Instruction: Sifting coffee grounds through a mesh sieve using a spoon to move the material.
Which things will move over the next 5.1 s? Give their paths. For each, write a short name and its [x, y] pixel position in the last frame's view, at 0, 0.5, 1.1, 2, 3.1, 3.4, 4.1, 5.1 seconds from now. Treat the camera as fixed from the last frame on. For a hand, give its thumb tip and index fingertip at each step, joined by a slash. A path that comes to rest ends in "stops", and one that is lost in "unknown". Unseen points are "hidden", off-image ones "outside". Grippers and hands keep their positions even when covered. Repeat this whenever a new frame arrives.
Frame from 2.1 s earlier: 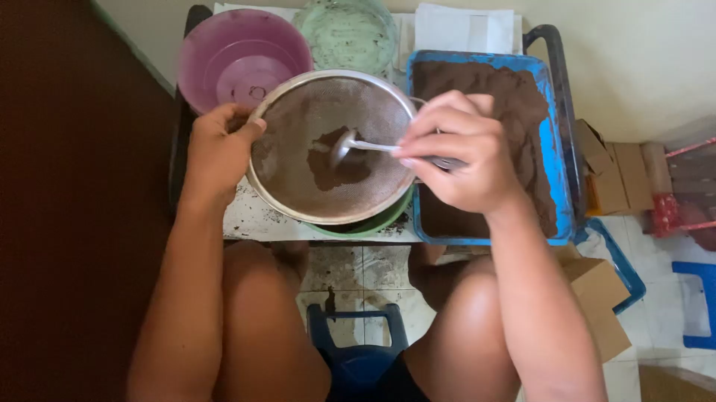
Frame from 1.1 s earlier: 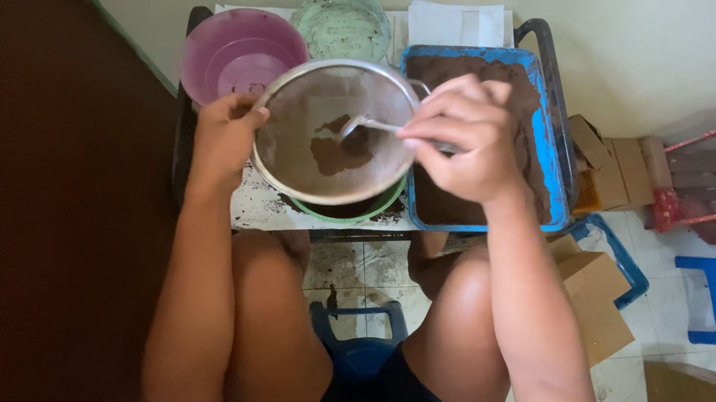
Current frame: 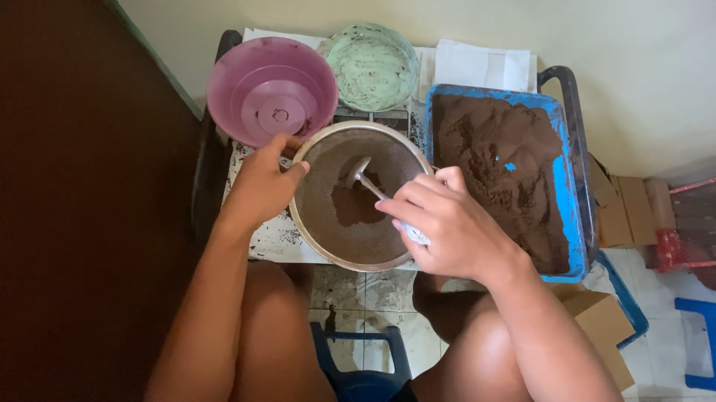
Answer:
round metal mesh sieve: [361, 197] [359, 194] [328, 145] [346, 155] [364, 195] [366, 199] stops
metal spoon: [383, 198] [390, 181] [479, 161] hidden [452, 168] [420, 185] [417, 179] [405, 184]
left hand: [302, 163]/[306, 151] [297, 164]/[305, 149] [260, 140]/[261, 127] [274, 144]/[279, 134] [302, 167]/[308, 148] [303, 168]/[304, 152] [302, 171]/[296, 170] [310, 168]/[303, 153]
right hand: [396, 218]/[383, 211] [414, 200]/[402, 192] [503, 166]/[490, 161] [409, 208]/[415, 220] [494, 192]/[474, 195] [438, 204]/[427, 201] [433, 192]/[421, 189] [416, 200]/[406, 194]

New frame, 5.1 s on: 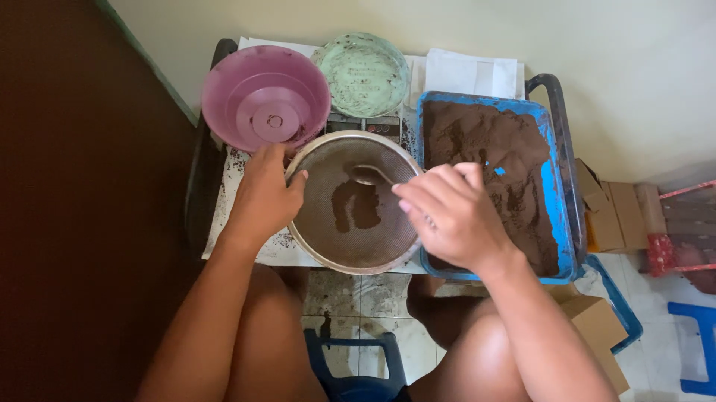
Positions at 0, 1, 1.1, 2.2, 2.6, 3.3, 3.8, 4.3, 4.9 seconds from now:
metal spoon: [392, 184] [354, 224] [351, 229] [401, 177] [391, 212] [373, 209] [390, 183] [360, 223] [386, 196]
left hand: [301, 171]/[294, 157] [300, 182]/[298, 161] [296, 184]/[300, 167] [300, 184]/[297, 162] [303, 185]/[297, 163] [302, 185]/[296, 161] [298, 184]/[295, 161] [301, 185]/[296, 162] [304, 191]/[296, 163]
right hand: [403, 200]/[393, 195] [365, 256]/[360, 257] [375, 266]/[366, 266] [411, 204]/[401, 200] [407, 233]/[401, 232] [390, 227]/[383, 227] [398, 206]/[392, 201] [371, 242]/[366, 244] [400, 203]/[390, 206]

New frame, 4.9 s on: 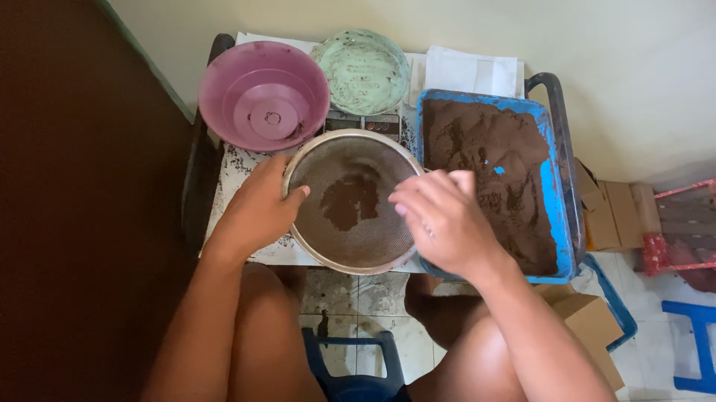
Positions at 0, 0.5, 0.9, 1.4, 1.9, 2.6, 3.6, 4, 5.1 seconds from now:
metal spoon: [388, 195] [375, 211] [396, 181] [372, 210] [386, 196] [396, 186] [403, 216] [400, 215] [406, 226]
left hand: [304, 190]/[296, 161] [304, 186]/[296, 162] [301, 186]/[295, 159] [290, 183]/[296, 158] [282, 181]/[299, 160] [289, 179]/[290, 165] [297, 184]/[290, 166] stops
right hand: [402, 202]/[391, 206] [393, 223]/[383, 231] [404, 200]/[401, 198] [393, 223]/[378, 230] [401, 211]/[396, 212] [415, 202]/[404, 207] [412, 242]/[401, 241] [409, 238]/[396, 238] [416, 247]/[407, 249]

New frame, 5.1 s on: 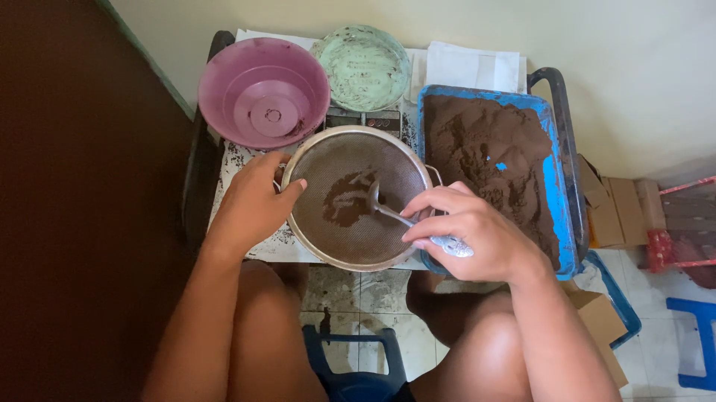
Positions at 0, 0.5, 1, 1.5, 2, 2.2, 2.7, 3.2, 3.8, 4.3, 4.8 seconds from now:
metal spoon: [404, 221] [369, 230] [397, 215] [374, 233] [394, 229] [385, 233] [382, 230] [382, 222] [386, 221] stops
right hand: [415, 242]/[406, 245] [381, 249]/[372, 251] [405, 234]/[396, 236] [387, 251]/[377, 256] [402, 247]/[395, 249] [394, 249]/[385, 254] [391, 248]/[380, 252] [391, 240]/[380, 241] [393, 239]/[382, 242] [400, 238]/[391, 240] [398, 235]/[386, 236]

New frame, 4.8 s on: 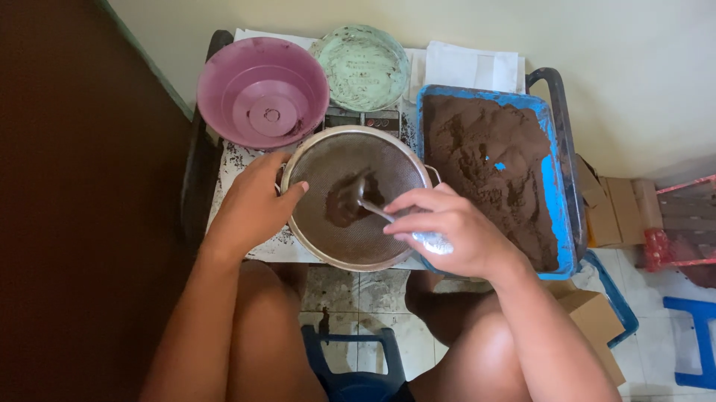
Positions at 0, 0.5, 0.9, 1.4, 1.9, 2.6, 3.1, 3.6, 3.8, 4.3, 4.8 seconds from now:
metal spoon: [390, 218] [397, 204] [399, 184] [388, 193] [384, 183] [378, 196] [405, 167] [367, 213] [389, 186] [374, 213] [397, 193]
right hand: [398, 235]/[387, 236] [403, 225]/[393, 220] [420, 200]/[406, 193] [409, 205]/[392, 204] [408, 197]/[391, 193] [400, 207]/[385, 207] [421, 183]/[407, 177] [384, 225]/[371, 228] [404, 192]/[391, 193] [396, 223]/[384, 227] [413, 202]/[402, 203]

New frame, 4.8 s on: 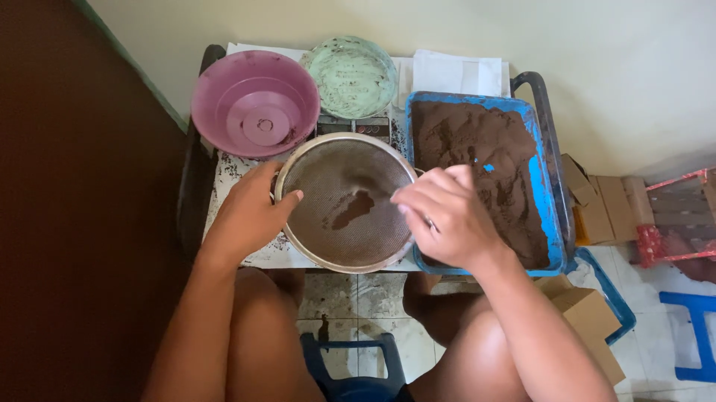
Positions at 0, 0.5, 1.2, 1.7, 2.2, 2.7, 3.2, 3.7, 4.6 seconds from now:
metal spoon: [387, 195] [388, 199] [386, 202] [378, 203] [442, 152] [402, 181] [412, 187] [376, 209] [366, 208]
right hand: [403, 203]/[393, 204] [402, 205]/[394, 209] [403, 206]/[396, 209] [399, 210]/[387, 212] [464, 166]/[453, 163] [417, 186]/[403, 188] [421, 193]/[415, 193] [398, 215]/[388, 220] [383, 221]/[372, 224]

